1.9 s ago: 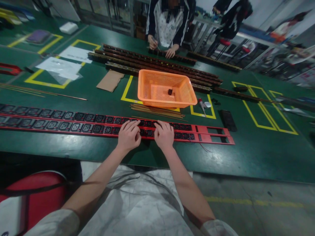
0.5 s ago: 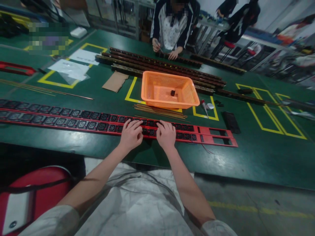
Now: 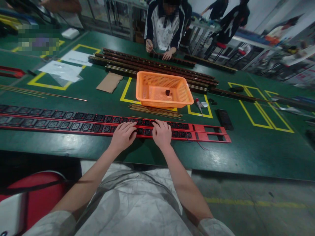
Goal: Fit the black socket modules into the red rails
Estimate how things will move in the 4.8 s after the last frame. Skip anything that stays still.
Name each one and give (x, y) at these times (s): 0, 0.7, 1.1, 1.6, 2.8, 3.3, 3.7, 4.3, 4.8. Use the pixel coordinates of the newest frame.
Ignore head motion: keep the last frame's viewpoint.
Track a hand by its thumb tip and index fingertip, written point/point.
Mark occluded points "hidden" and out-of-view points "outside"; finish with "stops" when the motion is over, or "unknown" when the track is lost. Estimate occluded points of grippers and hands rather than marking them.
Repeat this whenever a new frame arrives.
left hand: (135, 132)/(138, 131) (134, 134)/(133, 136) (132, 133)/(135, 132) (130, 133)/(134, 133) (128, 132)/(129, 134) (129, 129)/(130, 130) (129, 129)/(131, 120) stops

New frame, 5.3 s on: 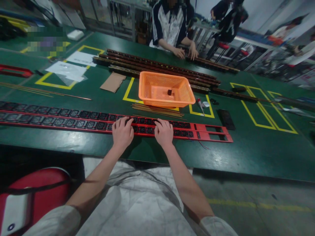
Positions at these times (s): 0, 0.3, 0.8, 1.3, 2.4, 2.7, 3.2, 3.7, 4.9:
left hand: (131, 127)/(134, 119) (128, 127)/(133, 120) (124, 125)/(127, 119) (123, 125)/(126, 118) (111, 124)/(115, 120) (123, 126)/(126, 118) (123, 126)/(126, 118) (123, 126)/(126, 118) (128, 126)/(131, 120)
right hand: (156, 126)/(154, 122) (157, 126)/(154, 122) (157, 127)/(154, 122) (156, 126)/(154, 122) (156, 126)/(154, 122) (157, 127)/(154, 122) (157, 126)/(154, 122) (157, 126)/(154, 123) (144, 139)/(141, 117)

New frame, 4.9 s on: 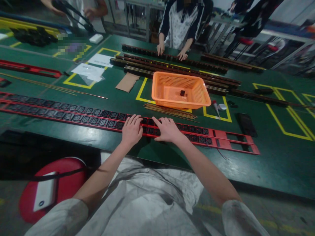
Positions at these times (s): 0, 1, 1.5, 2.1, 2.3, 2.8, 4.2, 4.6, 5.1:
red rail with black sockets: (117, 117) (139, 122) stops
red rail with black sockets: (115, 125) (137, 131) stops
left hand: (141, 126)/(143, 120) (164, 136)/(168, 128) (164, 134)/(168, 126) (163, 134)/(168, 127) (164, 133)/(168, 127) (161, 130)/(166, 124) (159, 133)/(162, 127) stops
right hand: (155, 139)/(153, 117) (166, 136)/(166, 129) (166, 136)/(167, 127) (167, 131)/(166, 128) (168, 131)/(167, 128) (168, 134)/(167, 128) stops

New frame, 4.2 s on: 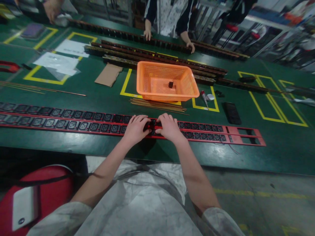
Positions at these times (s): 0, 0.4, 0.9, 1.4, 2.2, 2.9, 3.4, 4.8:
left hand: (148, 129)/(151, 122) (149, 129)/(150, 122) (146, 129)/(150, 122) (142, 129)/(150, 122) (143, 129)/(150, 122) (144, 130)/(151, 124) (145, 129)/(151, 123) (141, 128)/(146, 121)
right hand: (156, 130)/(157, 123) (156, 130)/(157, 123) (156, 130)/(157, 123) (156, 130)/(157, 123) (149, 128)/(156, 121) stops

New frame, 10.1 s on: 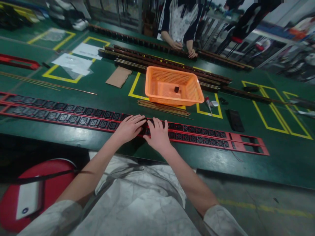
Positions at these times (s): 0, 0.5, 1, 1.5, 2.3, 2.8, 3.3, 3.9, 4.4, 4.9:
red rail with black sockets: (132, 119) (135, 120) (142, 122) (147, 122) stops
red rail with black sockets: (129, 130) (133, 130) (140, 132) (145, 133) stops
left hand: (140, 127)/(148, 121) (139, 130)/(143, 120) (146, 132)/(149, 121) (161, 134)/(165, 123) (160, 134)/(162, 126) stops
right hand: (145, 135)/(147, 122) (144, 138)/(148, 118) (157, 141)/(154, 118) (165, 135)/(165, 124) (169, 135)/(167, 125) (166, 135)/(167, 125) (165, 134)/(168, 125) (165, 135)/(168, 124) (165, 135)/(167, 125) (166, 136)/(167, 127)

